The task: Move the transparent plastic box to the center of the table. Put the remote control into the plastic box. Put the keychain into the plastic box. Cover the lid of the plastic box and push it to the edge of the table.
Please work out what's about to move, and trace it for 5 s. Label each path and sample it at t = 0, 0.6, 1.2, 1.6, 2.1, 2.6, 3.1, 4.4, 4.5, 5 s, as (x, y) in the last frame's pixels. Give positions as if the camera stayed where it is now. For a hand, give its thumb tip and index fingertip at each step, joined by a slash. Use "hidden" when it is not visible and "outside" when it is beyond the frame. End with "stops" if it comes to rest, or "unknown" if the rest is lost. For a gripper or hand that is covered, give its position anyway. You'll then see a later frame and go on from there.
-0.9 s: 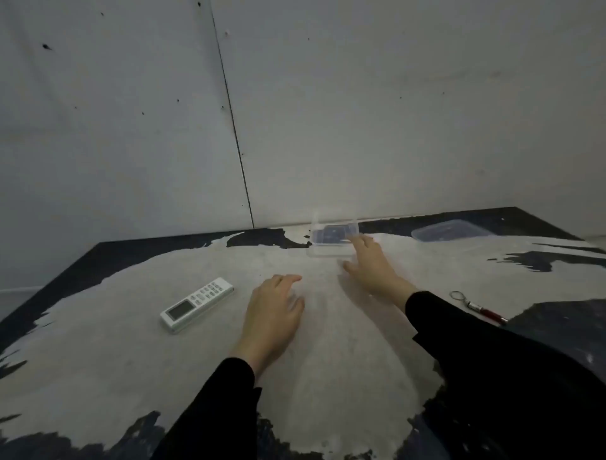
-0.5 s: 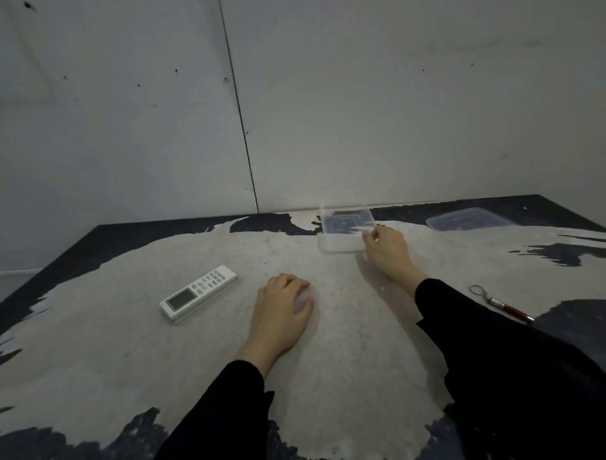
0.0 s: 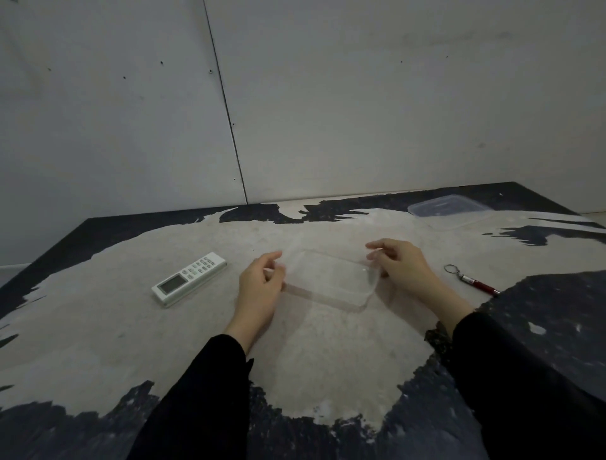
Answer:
transparent plastic box: (328, 278) (333, 291) stops
white remote control: (189, 278) (189, 276) (321, 260) (327, 276) stops
red and silver keychain: (473, 282) (473, 282) (473, 282) (473, 282) (455, 279) (382, 268) (326, 299) (335, 308) stops
transparent plastic lid: (449, 207) (449, 207) (449, 207) (449, 207) (449, 207) (449, 207) (449, 207) (362, 187) (340, 211) (330, 271)
left hand: (281, 262)/(282, 253) (210, 279)/(201, 261) (328, 268)/(336, 249) (334, 283)/(343, 267) (337, 265)/(335, 254) (354, 269)/(356, 266) (306, 297)/(317, 299) (296, 242)/(296, 232) (289, 233)/(289, 224) (277, 258)/(278, 251)
right hand: (377, 254)/(366, 248) (368, 257)/(366, 253) (369, 256)/(365, 250) (380, 253)/(377, 246) (442, 265)/(439, 269) (368, 254)/(363, 254) (336, 296)/(331, 295) (409, 204)/(406, 195) (396, 221)/(394, 202) (380, 259)/(379, 251)

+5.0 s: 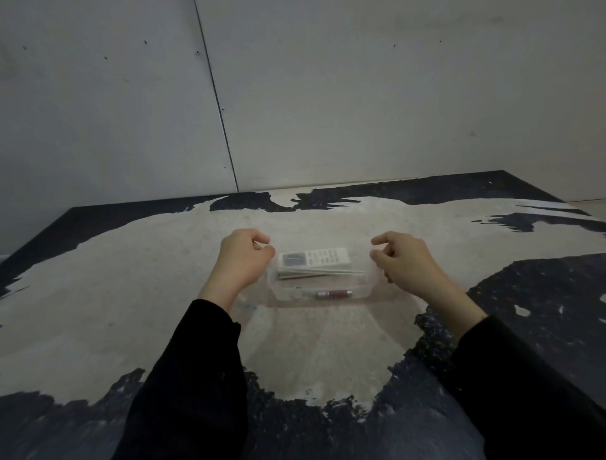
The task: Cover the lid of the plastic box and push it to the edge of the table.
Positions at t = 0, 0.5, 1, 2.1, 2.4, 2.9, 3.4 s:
transparent plastic box: (322, 277) (322, 277) (322, 277) (319, 276) (349, 243) (427, 190) (440, 183)
white remote control: (314, 262) (314, 262) (314, 262) (319, 260) (350, 231) (421, 182) (433, 175)
transparent plastic lid: (322, 258) (317, 262) (319, 263) (322, 259) (351, 229) (429, 180) (443, 173)
left hand: (269, 246)/(270, 239) (275, 258)/(270, 239) (318, 260)/(301, 234) (299, 247)/(294, 263) (339, 247)/(333, 251) (414, 214)/(409, 195) (414, 206)/(415, 180)
right hand: (372, 246)/(371, 238) (344, 245)/(351, 223) (334, 264)/(341, 233) (325, 298)/(327, 277) (372, 262)/(377, 250) (429, 208)/(439, 193) (434, 200)/(446, 174)

